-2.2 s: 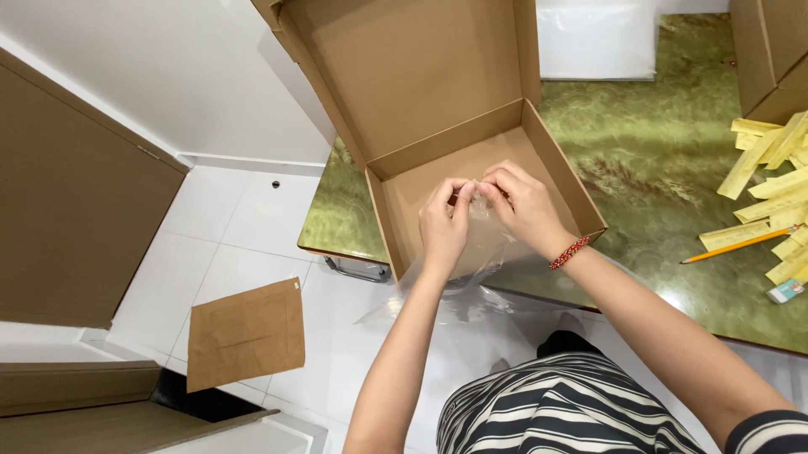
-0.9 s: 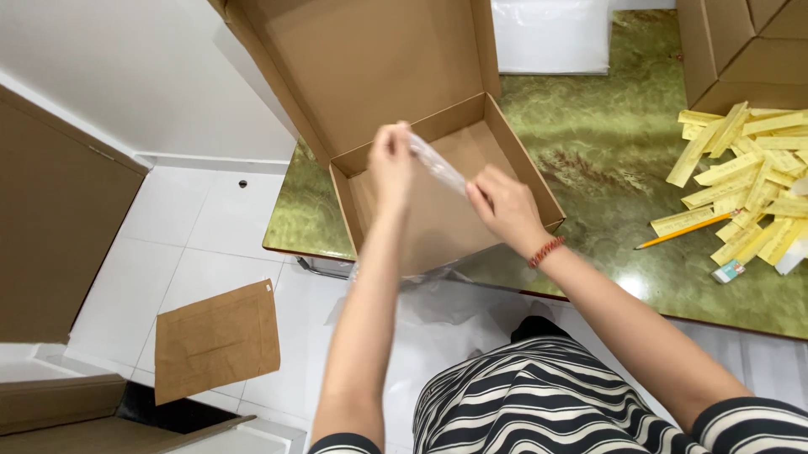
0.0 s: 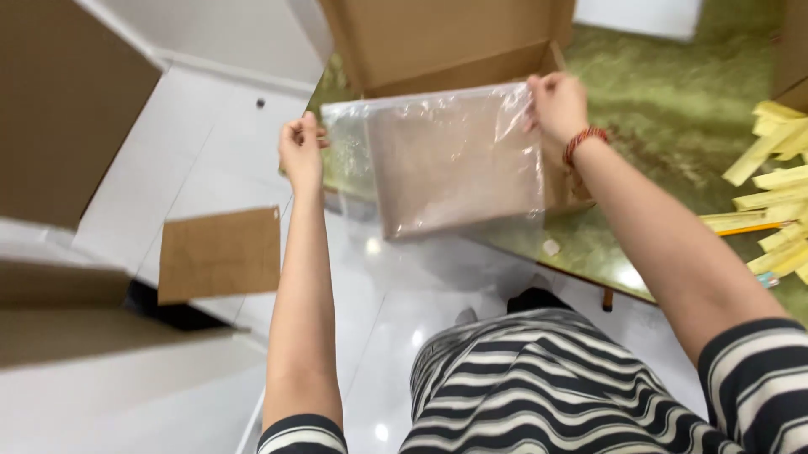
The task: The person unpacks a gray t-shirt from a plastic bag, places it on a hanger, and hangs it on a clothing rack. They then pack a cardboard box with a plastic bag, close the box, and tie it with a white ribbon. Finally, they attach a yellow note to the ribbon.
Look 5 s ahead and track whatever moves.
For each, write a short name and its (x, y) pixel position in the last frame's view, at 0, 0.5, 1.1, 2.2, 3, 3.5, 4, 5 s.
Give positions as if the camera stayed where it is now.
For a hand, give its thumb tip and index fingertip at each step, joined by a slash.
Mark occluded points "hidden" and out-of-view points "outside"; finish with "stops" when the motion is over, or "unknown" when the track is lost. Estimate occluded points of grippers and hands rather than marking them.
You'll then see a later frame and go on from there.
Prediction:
clear plastic bag: (436, 177) (445, 214) (445, 212) (489, 206) (502, 198) (631, 147) (735, 18) outside
left hand: (307, 115)/(311, 125) (366, 230)/(369, 238) (353, 233)/(351, 245) (401, 229)/(399, 213) (405, 208)/(403, 199) (501, 145)/(501, 134) (606, 50)/(598, 35) (607, 89)/(601, 86)
right hand: (531, 77)/(527, 102) (566, 185)/(562, 179) (551, 193)/(549, 195) (573, 170)/(590, 142) (601, 213)/(605, 209) (762, 157)/(764, 152) outside outside

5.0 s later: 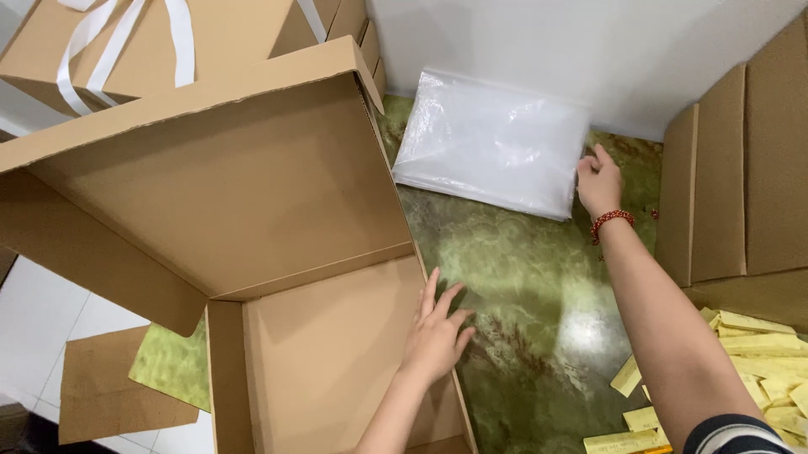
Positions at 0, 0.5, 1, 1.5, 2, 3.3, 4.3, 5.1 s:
clear plastic bag: (492, 141) (484, 167) stops
plain cardboard box: (322, 315) (322, 326) (332, 339) (323, 351) (340, 363) (353, 359) (342, 433) (334, 449)
left hand: (473, 331)/(470, 316) (391, 359)/(384, 331) outside/(211, 430) outside (217, 446)/(214, 422) (258, 445)/(245, 419) outside outside
right hand: (583, 160)/(598, 145) (486, 182)/(479, 178) (394, 206)/(396, 201) (368, 260)/(390, 244) (422, 374)/(421, 343) outside/(465, 433) outside outside

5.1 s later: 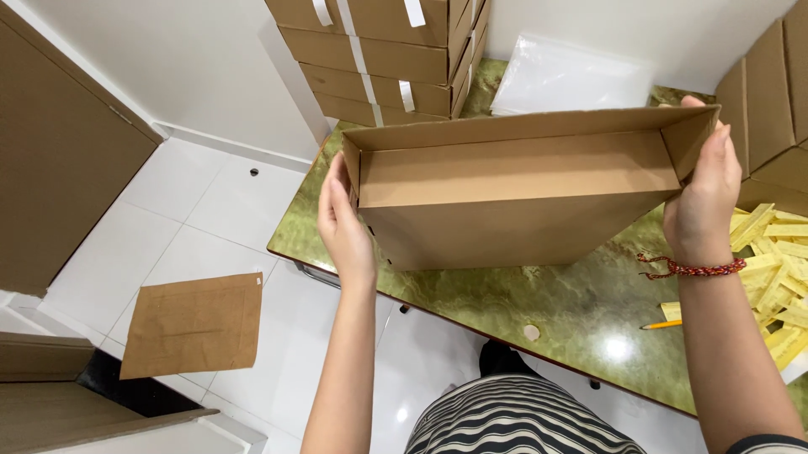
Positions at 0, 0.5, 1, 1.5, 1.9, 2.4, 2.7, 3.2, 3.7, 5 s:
plain cardboard box: (518, 189) (511, 201) (534, 219) (563, 184) outside outside outside outside outside hidden
left hand: (332, 183)/(339, 156) (363, 189)/(364, 178) (359, 203)/(358, 171) (468, 189)/(470, 173) outside/(794, 67) outside outside outside (742, 127)/(763, 78) (417, 66)/(406, 50)
right hand: (724, 126)/(686, 102) (665, 178)/(669, 168) (715, 231)/(725, 188) (761, 262)/(770, 218) outside outside outside outside outside (463, 23)/(454, 32)

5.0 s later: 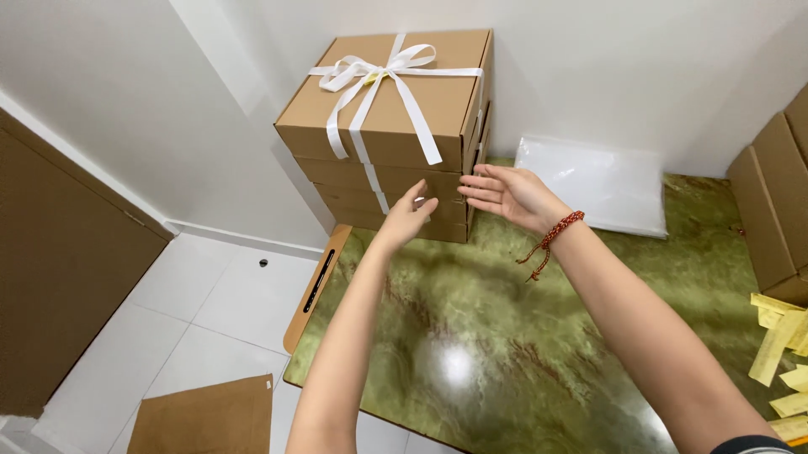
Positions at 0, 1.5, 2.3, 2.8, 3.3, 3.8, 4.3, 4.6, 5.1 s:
cardboard box tied with ribbon: (389, 98) (449, 156) (503, 326) (502, 337) (500, 334) (496, 333) (493, 343) stops
white ribbon: (381, 72) (437, 131) (492, 327) (483, 345) stops
yellow paper note: (372, 78) (439, 130) (491, 309) (493, 325) (490, 332) (502, 309) (529, 285) (527, 317) (513, 320)
left hand: (437, 201)/(423, 181) (316, 215)/(343, 217) (407, 317)/(400, 323) (417, 333)/(398, 341) (414, 331)/(398, 341) (410, 331)/(394, 337) (487, 319)/(478, 290) (521, 333)/(509, 292) (505, 326)/(510, 316)
right hand: (485, 168)/(474, 169) (579, 195)/(562, 204) (608, 316)/(596, 326) (573, 291)/(573, 286) (511, 331)/(512, 314) (525, 301)/(528, 301) (562, 292)/(562, 291) (554, 312)/(554, 312) (530, 313)/(524, 303)

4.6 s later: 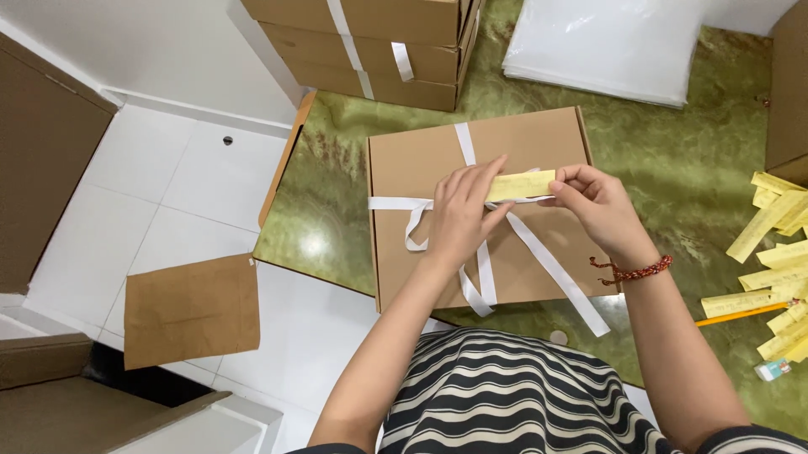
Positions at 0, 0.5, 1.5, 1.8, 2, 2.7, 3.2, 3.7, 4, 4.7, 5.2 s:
yellow paper note: (520, 185) (504, 189) (497, 203) (500, 192) (507, 201) (504, 208) (502, 201) (512, 202) (516, 211) (517, 231) (509, 223)
left hand: (510, 204)/(503, 156) (494, 196)/(500, 185) (503, 193)/(499, 188) (495, 189)/(488, 183) (501, 197)/(493, 185) (504, 208)/(496, 189) (498, 207)/(491, 188) (505, 216)/(500, 199) (510, 231)/(506, 206) (507, 237)/(500, 196) (494, 222)/(489, 206)
right hand: (552, 180)/(551, 180) (525, 181)/(519, 170) (503, 201)/(499, 174) (510, 206)/(514, 169) (506, 220)/(502, 220) (518, 202)/(503, 225) (508, 200)/(522, 195) (534, 180)/(543, 171) (530, 186)/(532, 175) (529, 192)/(519, 198) (522, 224)/(512, 214)

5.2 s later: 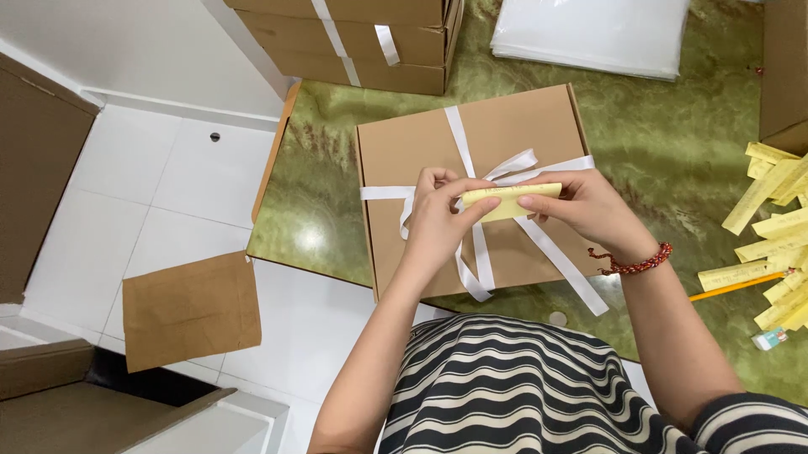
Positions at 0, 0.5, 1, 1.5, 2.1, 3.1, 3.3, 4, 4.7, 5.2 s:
yellow paper note: (510, 202) (518, 201) (540, 220) (690, 261) outside outside outside outside hidden hidden
left hand: (495, 201)/(489, 185) (493, 201)/(491, 186) (521, 211)/(519, 202) (687, 243)/(679, 233) outside (750, 272)/(751, 270) (740, 268)/(742, 268) (670, 261)/(676, 262) (466, 235)/(466, 225) (481, 214)/(471, 209)
right hand: (523, 202)/(513, 192) (529, 193)/(523, 176) (552, 208)/(547, 204) (698, 251)/(695, 243) outside outside outside outside (539, 226)/(539, 215) (505, 211)/(512, 210)

